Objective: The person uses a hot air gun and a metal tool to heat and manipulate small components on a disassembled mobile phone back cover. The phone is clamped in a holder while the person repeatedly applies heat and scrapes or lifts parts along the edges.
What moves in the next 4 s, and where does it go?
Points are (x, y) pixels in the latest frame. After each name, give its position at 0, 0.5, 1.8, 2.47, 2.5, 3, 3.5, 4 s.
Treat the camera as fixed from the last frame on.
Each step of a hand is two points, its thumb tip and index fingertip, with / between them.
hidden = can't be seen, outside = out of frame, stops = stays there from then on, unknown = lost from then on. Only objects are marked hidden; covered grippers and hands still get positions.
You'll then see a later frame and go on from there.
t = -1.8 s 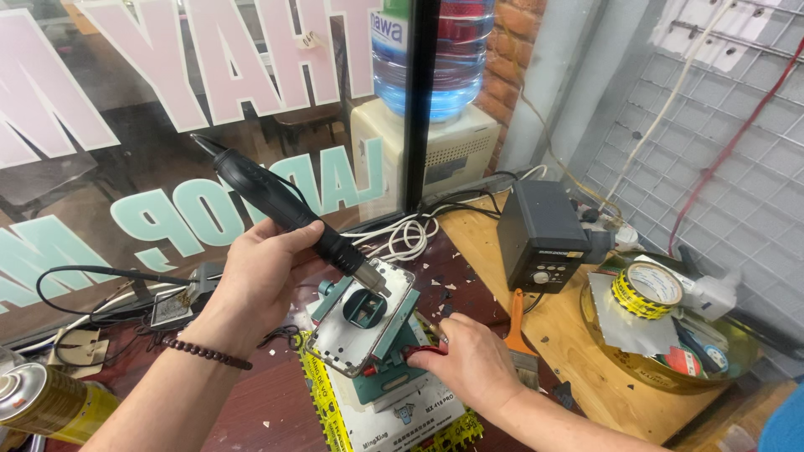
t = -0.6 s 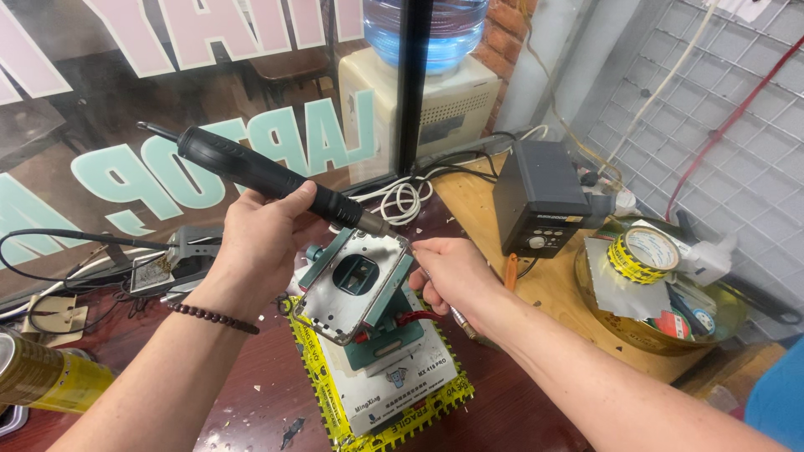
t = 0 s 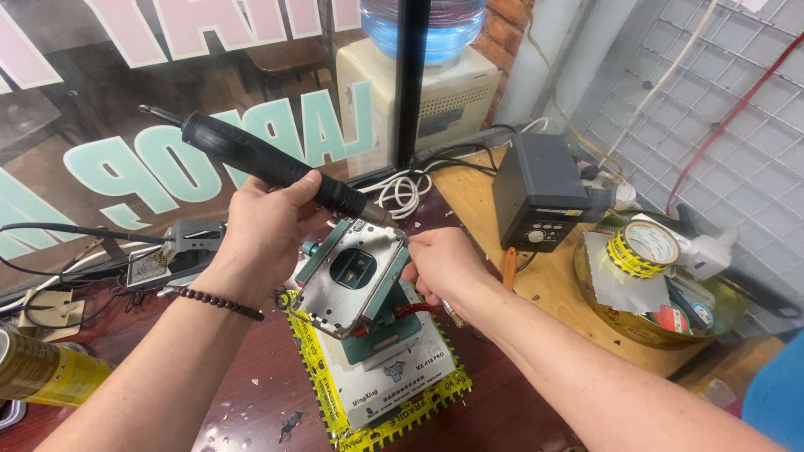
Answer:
black hot air gun: (271, 167) (279, 160) (262, 163) (269, 164) (269, 165) (252, 171) (240, 174) (240, 170)
thin metal scraping tool: (438, 291) (443, 291) (454, 290) (454, 291) (454, 290) (458, 266) (444, 256) (436, 259)
left hand: (312, 174)/(308, 174) (321, 176)/(314, 174) (302, 175)/(296, 174) (311, 176)/(306, 179) (310, 175)/(306, 177) (295, 185)/(291, 187) (273, 179)/(271, 184) (276, 181)/(274, 189)
right hand: (413, 245)/(402, 245) (410, 244)/(397, 252) (415, 246)/(400, 251) (415, 248)/(399, 250) (415, 248)/(398, 251) (410, 244)/(400, 255) (396, 245)/(383, 256) (387, 238)/(372, 249)

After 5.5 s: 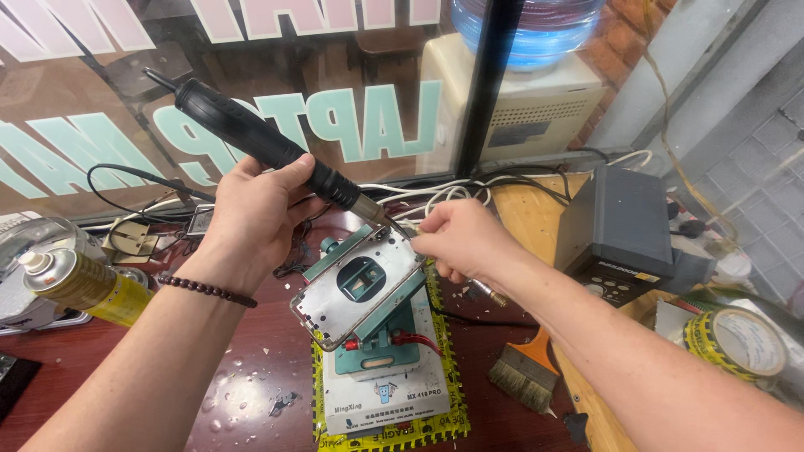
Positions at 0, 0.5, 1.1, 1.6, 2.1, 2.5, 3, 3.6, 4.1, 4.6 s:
black hot air gun: (265, 143) (269, 141) (272, 142) (283, 141) (279, 135) (273, 137) (262, 135) (242, 146) (250, 149) (255, 150)
thin metal scraping tool: (461, 270) (447, 261) (443, 261) (445, 257) (441, 254) (440, 253) (434, 229) (416, 254) stops
left hand: (305, 157)/(300, 156) (307, 157)/(300, 155) (313, 158)/(305, 158) (322, 161)/(315, 160) (319, 152)/(312, 146) (312, 152)/(304, 150) (301, 147)/(297, 146) (280, 159)/(279, 157) (288, 164)/(287, 164) (294, 163)/(292, 159)
right hand: (412, 241)/(418, 236) (423, 251)/(409, 239) (419, 253)/(408, 244) (418, 251)/(408, 244) (414, 248)/(404, 241) (417, 245)/(407, 238) (427, 227)/(418, 216) (412, 259)/(394, 245) (397, 257)/(383, 252) (395, 260)/(386, 256)

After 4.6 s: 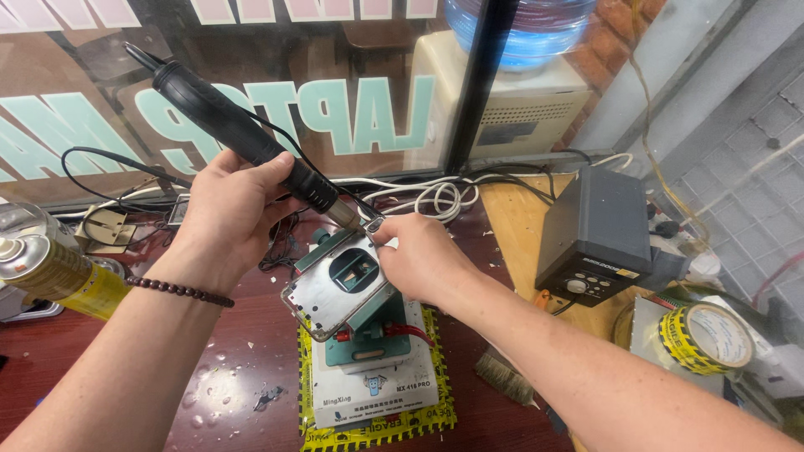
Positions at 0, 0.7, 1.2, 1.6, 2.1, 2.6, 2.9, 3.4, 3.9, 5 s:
black hot air gun: (245, 137) (260, 134) (264, 137) (273, 121) (275, 119) (273, 122) (275, 124) (271, 125) (271, 129) (262, 131)
thin metal scraping tool: (401, 249) (418, 251) (422, 256) (421, 263) (421, 266) (413, 262) (417, 254) (419, 250) (432, 287) (459, 263)
left hand: (285, 152)/(282, 148) (300, 153)/(298, 150) (303, 156)/(303, 156) (309, 141)/(306, 142) (313, 140)/(311, 139) (309, 145)/(309, 144) (312, 147)/(311, 146) (313, 138)/(311, 136) (308, 149)/(305, 151) (296, 152)/(297, 150)
right hand: (385, 253)/(375, 249) (399, 241)/(398, 228) (406, 250)/(406, 241) (404, 252)/(398, 245) (401, 255)/(398, 250) (401, 254)/(399, 246) (399, 250)/(397, 242) (402, 255)/(401, 251) (407, 235)/(403, 234) (431, 219)/(426, 219)

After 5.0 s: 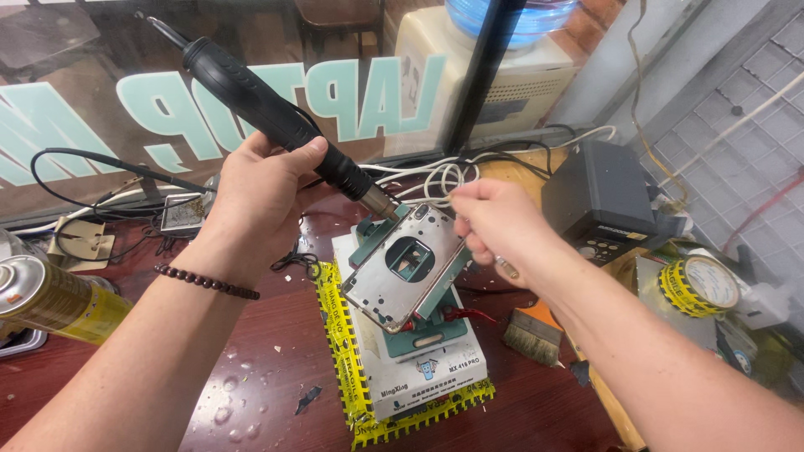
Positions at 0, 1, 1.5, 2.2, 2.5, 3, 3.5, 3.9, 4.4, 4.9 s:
black hot air gun: (279, 119) (306, 125) (267, 138) (234, 181) (220, 187) (243, 194) (232, 212) (231, 198) (249, 177) (226, 168)
thin metal scraping tool: (484, 242) (489, 254) (472, 233) (409, 305) (429, 268) (476, 280) (411, 185) (441, 200) (478, 262) (477, 251)
silver phone back cover: (404, 266) (404, 266) (404, 266) (404, 266) (404, 266) (404, 266) (391, 255) (396, 250) (405, 252) (404, 262)
teal phone clamp holder: (420, 311) (420, 311) (420, 311) (420, 311) (420, 311) (413, 302) (406, 295) (402, 293) (407, 295) (414, 302)
left hand: (318, 140)/(317, 138) (347, 143)/(343, 146) (301, 159)/(299, 156) (269, 199)/(271, 197) (252, 203)/(253, 200) (275, 210)/(274, 203) (266, 224)/(264, 222) (262, 213)/(263, 210) (275, 193)/(274, 195) (257, 186)/(258, 183)
right hand: (454, 201)/(446, 202) (479, 252)/(471, 240) (466, 228)/(463, 215) (405, 309)/(388, 293) (433, 280)/(421, 265) (453, 291)/(456, 289) (396, 191)/(389, 180) (430, 216)/(431, 211) (450, 285)/(459, 287) (473, 251)/(463, 249)

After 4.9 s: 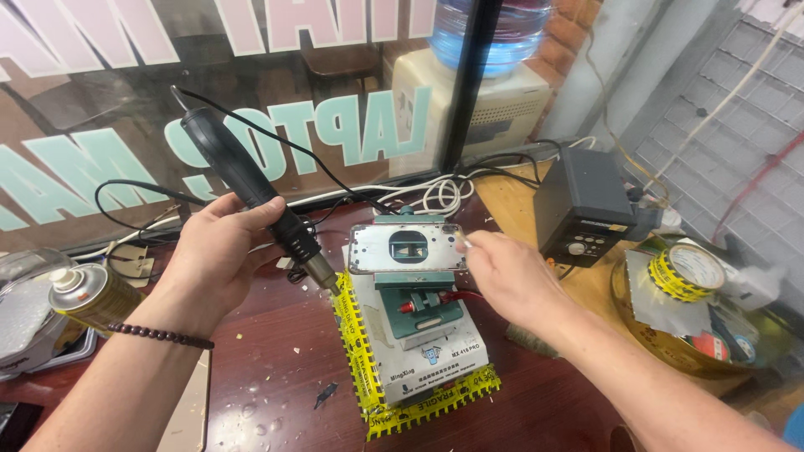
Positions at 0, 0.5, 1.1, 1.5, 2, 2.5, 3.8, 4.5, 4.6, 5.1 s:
black hot air gun: (251, 186) (206, 197) (202, 195) (205, 194) (211, 193) (213, 193) stops
thin metal scraping tool: (471, 249) (376, 270) (369, 273) (372, 272) (373, 274) (375, 259) (366, 271) (363, 273) (363, 272) (354, 272)
left hand: (277, 200)/(278, 199) (239, 207)/(239, 204) (240, 211)/(239, 206) (244, 210)/(242, 206) (250, 214)/(247, 206) (252, 210)/(249, 205) (255, 212)/(252, 205) stops
right hand: (467, 248)/(459, 248) (392, 278)/(376, 262) (387, 276)/(371, 268) (387, 275)/(373, 268) (386, 275)/(371, 270) (385, 261)/(374, 258) (376, 277)/(358, 273) (378, 278)/(359, 276) (379, 278)/(360, 278) (372, 278)/(353, 278)

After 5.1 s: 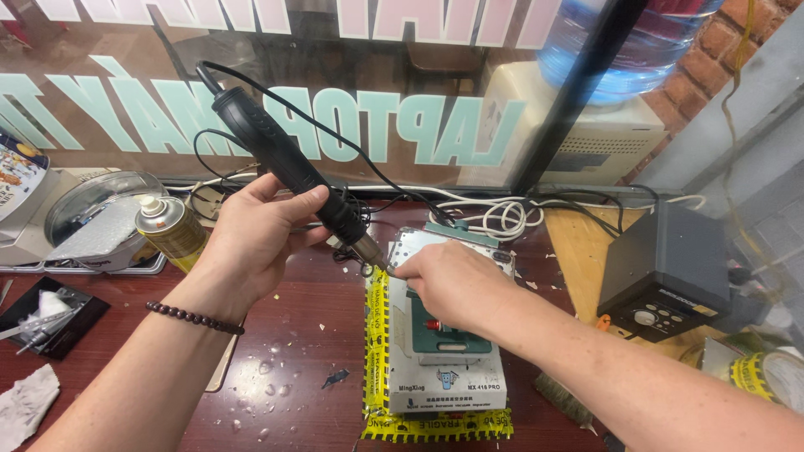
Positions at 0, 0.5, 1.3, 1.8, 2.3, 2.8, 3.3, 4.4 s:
black hot air gun: (290, 166) (306, 153) (328, 139) (334, 129) (336, 126) (343, 126) (323, 126) (316, 128)
thin metal scraping tool: (394, 271) (399, 273) (409, 267) (412, 250) (414, 246) (413, 246) (438, 246) (432, 226)
left hand: (321, 191)/(318, 182) (334, 181)/(332, 173) (354, 171)/(354, 168) (360, 160)/(362, 155) (363, 156)/(364, 152) (368, 154)/(370, 147) (350, 158)/(349, 152) (347, 156)/(346, 148)
right hand: (410, 283)/(392, 276) (404, 285)/(398, 276) (409, 276)/(406, 269) (417, 266)/(410, 263) (421, 258)/(413, 260) (417, 255)/(413, 255) (446, 257)/(441, 238) (435, 244)/(422, 237)

